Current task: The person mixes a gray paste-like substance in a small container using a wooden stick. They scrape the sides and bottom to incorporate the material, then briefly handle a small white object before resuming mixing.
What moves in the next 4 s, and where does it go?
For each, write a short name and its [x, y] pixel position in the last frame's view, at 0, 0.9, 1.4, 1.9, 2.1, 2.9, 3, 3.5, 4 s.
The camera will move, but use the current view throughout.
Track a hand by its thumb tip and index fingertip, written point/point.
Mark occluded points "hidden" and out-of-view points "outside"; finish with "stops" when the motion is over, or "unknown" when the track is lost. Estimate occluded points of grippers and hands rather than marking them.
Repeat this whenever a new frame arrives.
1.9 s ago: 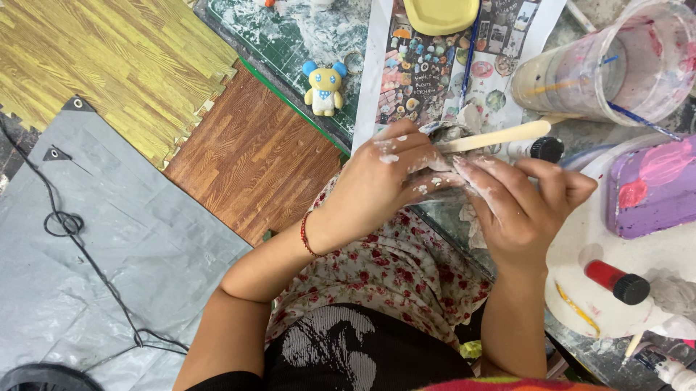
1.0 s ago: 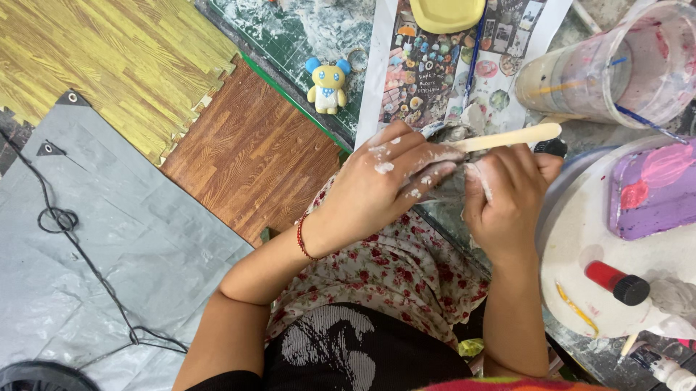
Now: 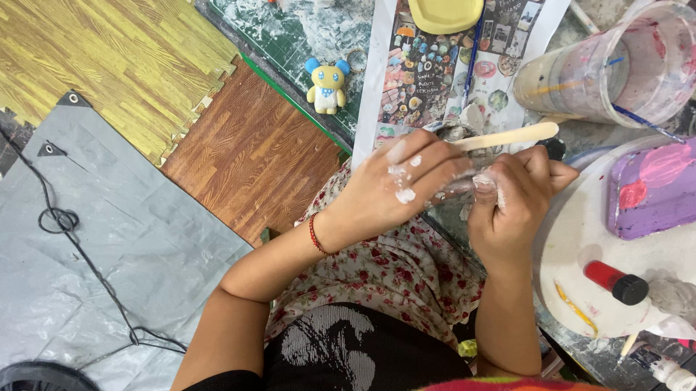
left hand: [446, 181]/[468, 156] [445, 185]/[466, 180] [440, 176]/[465, 152] [440, 202]/[452, 168] [446, 201]/[448, 172] [446, 188]/[449, 158] stops
right hand: [474, 172]/[484, 185] [480, 180]/[481, 188] [477, 175]/[480, 173] [461, 178]/[471, 172] [473, 176]/[483, 178] [464, 165]/[481, 178] [460, 167]/[477, 174] [465, 174]/[478, 168] [474, 176]/[484, 178]

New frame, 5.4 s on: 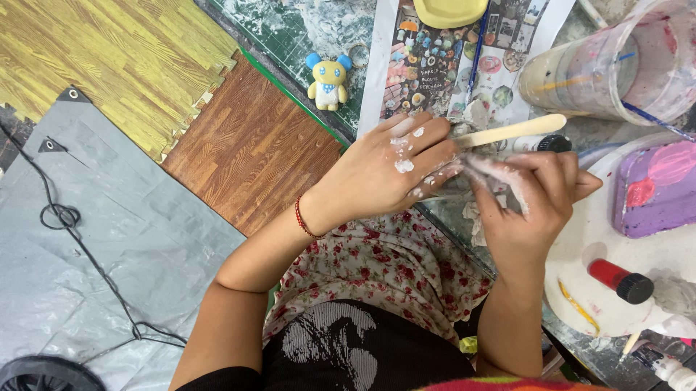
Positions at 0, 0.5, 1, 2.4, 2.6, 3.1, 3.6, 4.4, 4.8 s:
small cup of gray paste: [460, 159] [460, 159] [460, 159] [445, 172] [446, 172] [445, 171] [445, 170] [443, 166] [445, 163]
left hand: [449, 176]/[453, 147] [451, 194]/[463, 164] [456, 198]/[469, 164] [414, 175]/[430, 135] [413, 174]/[428, 130] [404, 176]/[432, 130] [400, 179]/[428, 128] [394, 176]/[412, 119] [411, 192]/[416, 119]
right hand: [469, 176]/[485, 175] [464, 184]/[480, 183] [476, 180]/[482, 178] [469, 169]/[484, 174] [461, 172]/[475, 177] [462, 170]/[482, 186] [460, 177]/[479, 179] [457, 167]/[477, 184] [454, 176]/[470, 178]

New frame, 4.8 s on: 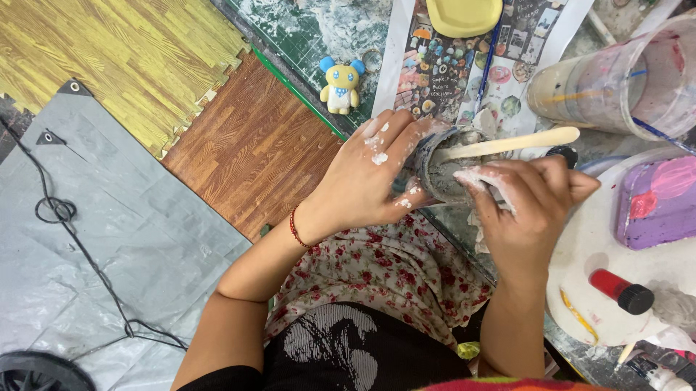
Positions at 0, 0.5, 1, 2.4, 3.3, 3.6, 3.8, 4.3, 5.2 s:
wooden craft stick: [509, 143] [509, 143] [509, 143] [506, 172] [511, 211] [481, 204] [510, 163] [516, 213] [528, 202]
left hand: [419, 193]/[428, 120] [425, 204]/[440, 122] [429, 215]/[447, 104] [439, 210]/[455, 118] [445, 211]/[456, 117] [448, 206]/[456, 113] stops
right hand: [463, 178]/[479, 180] [479, 176]/[487, 173] [489, 158]/[501, 155] [498, 162]/[500, 165] [510, 223]/[519, 213] [473, 201]/[478, 197] [509, 155]/[510, 168] [519, 214]/[525, 200] [535, 186]/[529, 195]

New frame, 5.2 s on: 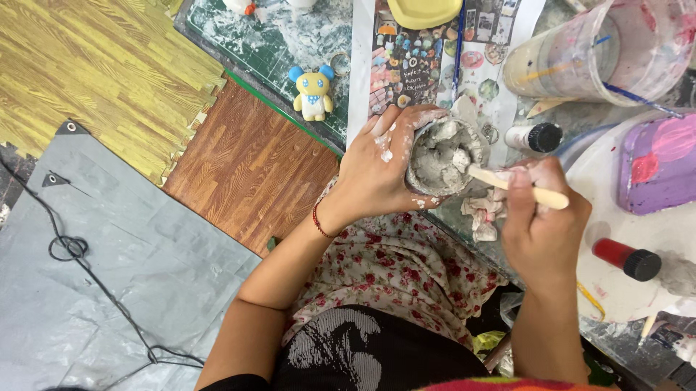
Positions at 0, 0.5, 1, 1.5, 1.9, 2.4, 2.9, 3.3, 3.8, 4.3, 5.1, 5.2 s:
wooden craft stick: [513, 187] [514, 186] [523, 200] [461, 206] [467, 189] [462, 184] [477, 186] [512, 162] [534, 166] [519, 188] [485, 185] [500, 185]
left hand: [438, 199]/[429, 109] [438, 196]/[429, 107] [439, 198]/[424, 107] [441, 198]/[425, 109] [438, 198]/[427, 110] [441, 191]/[427, 104] [440, 195]/[425, 111] [435, 200]/[426, 110] [437, 198]/[419, 109] [433, 201]/[413, 113] stops
right hand: [517, 170]/[513, 180] [527, 168]/[512, 176] [550, 198]/[533, 186] [453, 216]/[461, 211] [465, 201]/[475, 199] [466, 214]/[462, 195] [500, 219]/[485, 194] [502, 177]/[506, 158] [540, 179]/[546, 162] [569, 219]/[558, 186] [542, 224]/[503, 194] [540, 226]/[526, 194]

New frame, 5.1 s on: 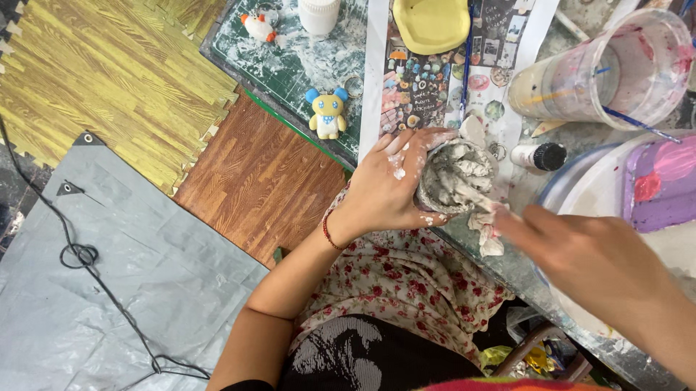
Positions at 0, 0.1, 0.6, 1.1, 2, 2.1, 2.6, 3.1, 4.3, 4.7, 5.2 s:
wooden craft stick: [489, 204] [504, 205] [477, 184] [506, 182] [489, 207] [491, 206] [519, 227] [510, 218] [504, 202] [452, 223] [476, 228]
small cup of gray paste: [457, 176] [455, 177] [451, 177] [451, 184] stops
left hand: [442, 221]/[418, 135] [442, 220]/[419, 135] [441, 221]/[438, 134] [430, 228]/[431, 138] [429, 234]/[443, 143] [429, 235]/[439, 144] [427, 229]/[437, 147] [435, 229]/[441, 143] stops
right hand: [544, 244]/[506, 213] [542, 245]/[529, 214] [502, 208]/[497, 189] [486, 197]/[486, 176] [527, 228]/[494, 207] [537, 230]/[492, 206] [586, 265]/[533, 237] [532, 256]/[536, 230] [552, 224]/[523, 205] [483, 257]/[461, 228] [505, 257]/[487, 228]

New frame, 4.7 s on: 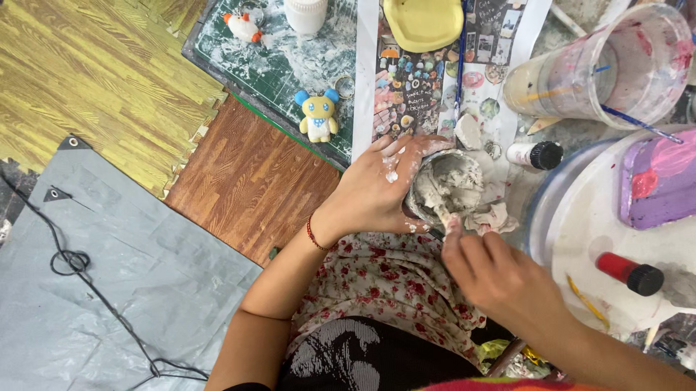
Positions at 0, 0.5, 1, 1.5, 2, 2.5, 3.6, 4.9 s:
wooden craft stick: [447, 220] [471, 226] [494, 180] [476, 220] [481, 198] [463, 217] [514, 226] [512, 218]
right hand: [479, 254]/[456, 225] [500, 254]/[482, 225] [474, 194]/[492, 164] [516, 258]/[493, 238] [477, 202]/[479, 181] [474, 220]/[466, 220] [520, 248]/[532, 226] [526, 252]/[524, 222]

